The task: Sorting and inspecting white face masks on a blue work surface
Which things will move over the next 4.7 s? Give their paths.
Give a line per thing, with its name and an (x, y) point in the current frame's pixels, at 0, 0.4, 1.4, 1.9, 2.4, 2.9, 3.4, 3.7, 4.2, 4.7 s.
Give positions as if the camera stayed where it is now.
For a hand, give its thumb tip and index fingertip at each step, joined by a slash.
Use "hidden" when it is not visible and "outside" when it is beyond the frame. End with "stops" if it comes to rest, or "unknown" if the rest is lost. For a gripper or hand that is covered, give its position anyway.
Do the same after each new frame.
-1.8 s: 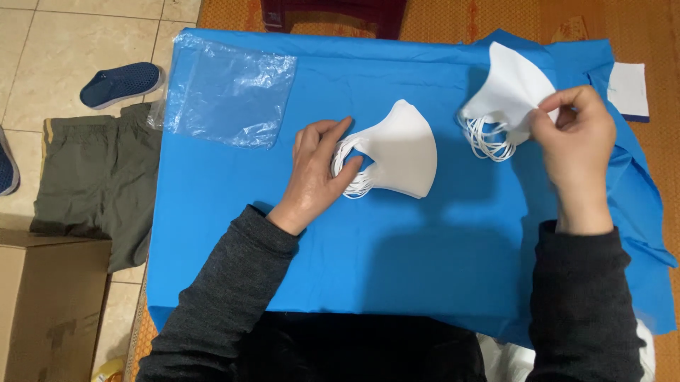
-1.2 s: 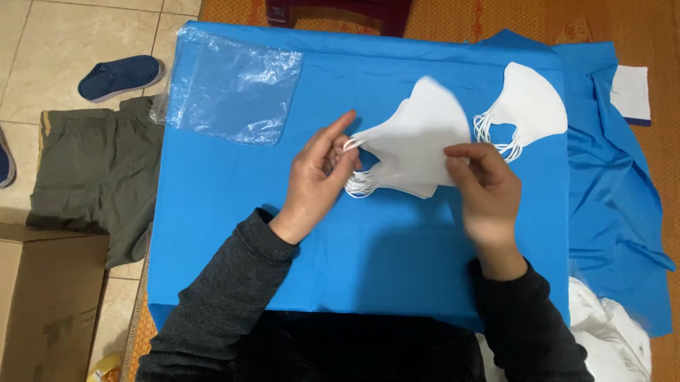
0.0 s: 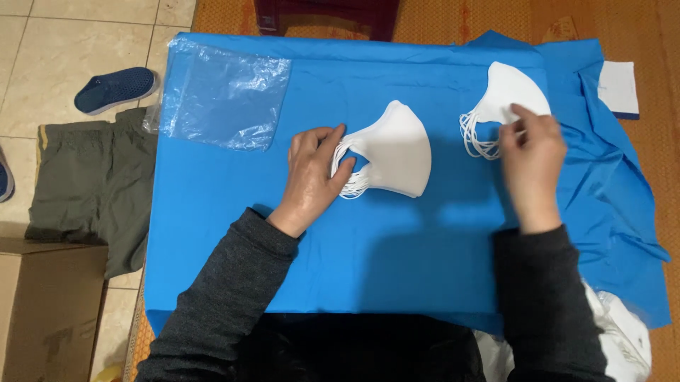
white face mask: (510, 95) (511, 101) (509, 90) (415, 140) (398, 150) stops
white face mask: hidden hidden hidden (513, 101) (513, 101) (513, 101) (513, 101) (508, 100) (508, 99) (476, 121)
left hand: (351, 160)/(343, 127) (347, 160)/(344, 130) (358, 164)/(342, 118) (348, 160)/(337, 114) (346, 162)/(347, 130) (352, 159)/(342, 126) (350, 158)/(342, 126) (349, 157)/(342, 126) (350, 158)/(344, 126) (363, 172)/(355, 122)
right hand: (506, 128)/(511, 106) (525, 118)/(550, 95) (546, 105)/(558, 102) (444, 175)/(460, 130) (426, 179)/(422, 158) (509, 136)/(511, 116) (530, 118)/(542, 91) (526, 117)/(537, 95) (531, 119)/(534, 109) (498, 143)/(530, 59)

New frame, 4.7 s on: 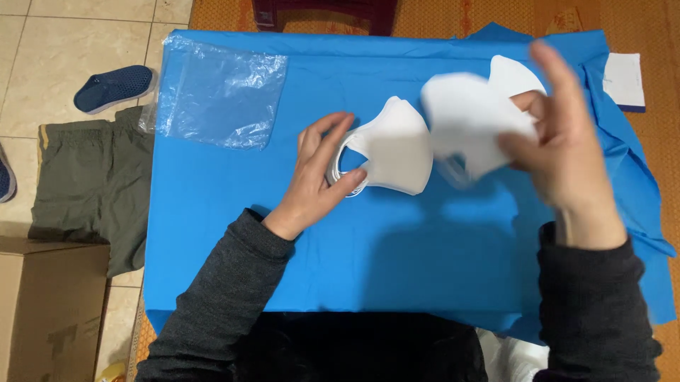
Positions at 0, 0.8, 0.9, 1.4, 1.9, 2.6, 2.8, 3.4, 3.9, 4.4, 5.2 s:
white face mask: (475, 119) (408, 129) (411, 130) (397, 143) (391, 147) stops
white face mask: (514, 79) (514, 79) (514, 79) (514, 79) (514, 79) (514, 79) (511, 94) (509, 94) (511, 97) (510, 97) (518, 92)
left hand: (361, 171)/(352, 120) (356, 164)/(334, 106) (352, 159)/(329, 105) (344, 158)/(344, 123) (350, 161)/(341, 126) stops
right hand: (499, 140)/(532, 52) (445, 159)/(455, 128) (445, 161)/(449, 133) (421, 173)/(412, 155) (483, 142)/(483, 120) (527, 115)/(547, 100) (527, 115)/(548, 100) (537, 111)/(546, 97) (541, 115)/(546, 86) (541, 116)/(544, 106) (569, 102)/(566, 98)

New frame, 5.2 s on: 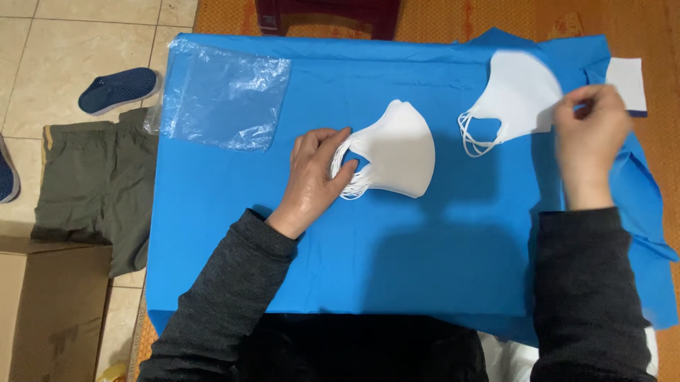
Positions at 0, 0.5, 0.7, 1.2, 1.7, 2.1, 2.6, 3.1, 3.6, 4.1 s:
white face mask: (521, 95) (443, 138) (424, 146) (418, 134) (401, 146) (398, 149) (398, 149) (398, 149) (398, 149) hidden
white face mask: hidden (514, 101) (514, 101) (514, 101) (514, 101) (514, 101) (514, 101) (509, 101) (509, 93) (403, 131)
left hand: (352, 163)/(347, 131) (353, 195)/(367, 126) (368, 182)/(353, 116) (366, 170)/(362, 121) (345, 156)/(347, 122) (347, 163)/(346, 130) (350, 158)/(343, 126) (349, 157)/(344, 128) (350, 158)/(345, 127) (358, 190)/(358, 117)
right hand: (572, 106)/(569, 102) (491, 160)/(502, 132) (457, 172)/(458, 147) (459, 175)/(462, 156) (438, 174)/(431, 154) (432, 176)/(426, 157) (532, 104)/(552, 76) (526, 107)/(546, 96) (540, 102)/(548, 100) (459, 135)/(467, 109)

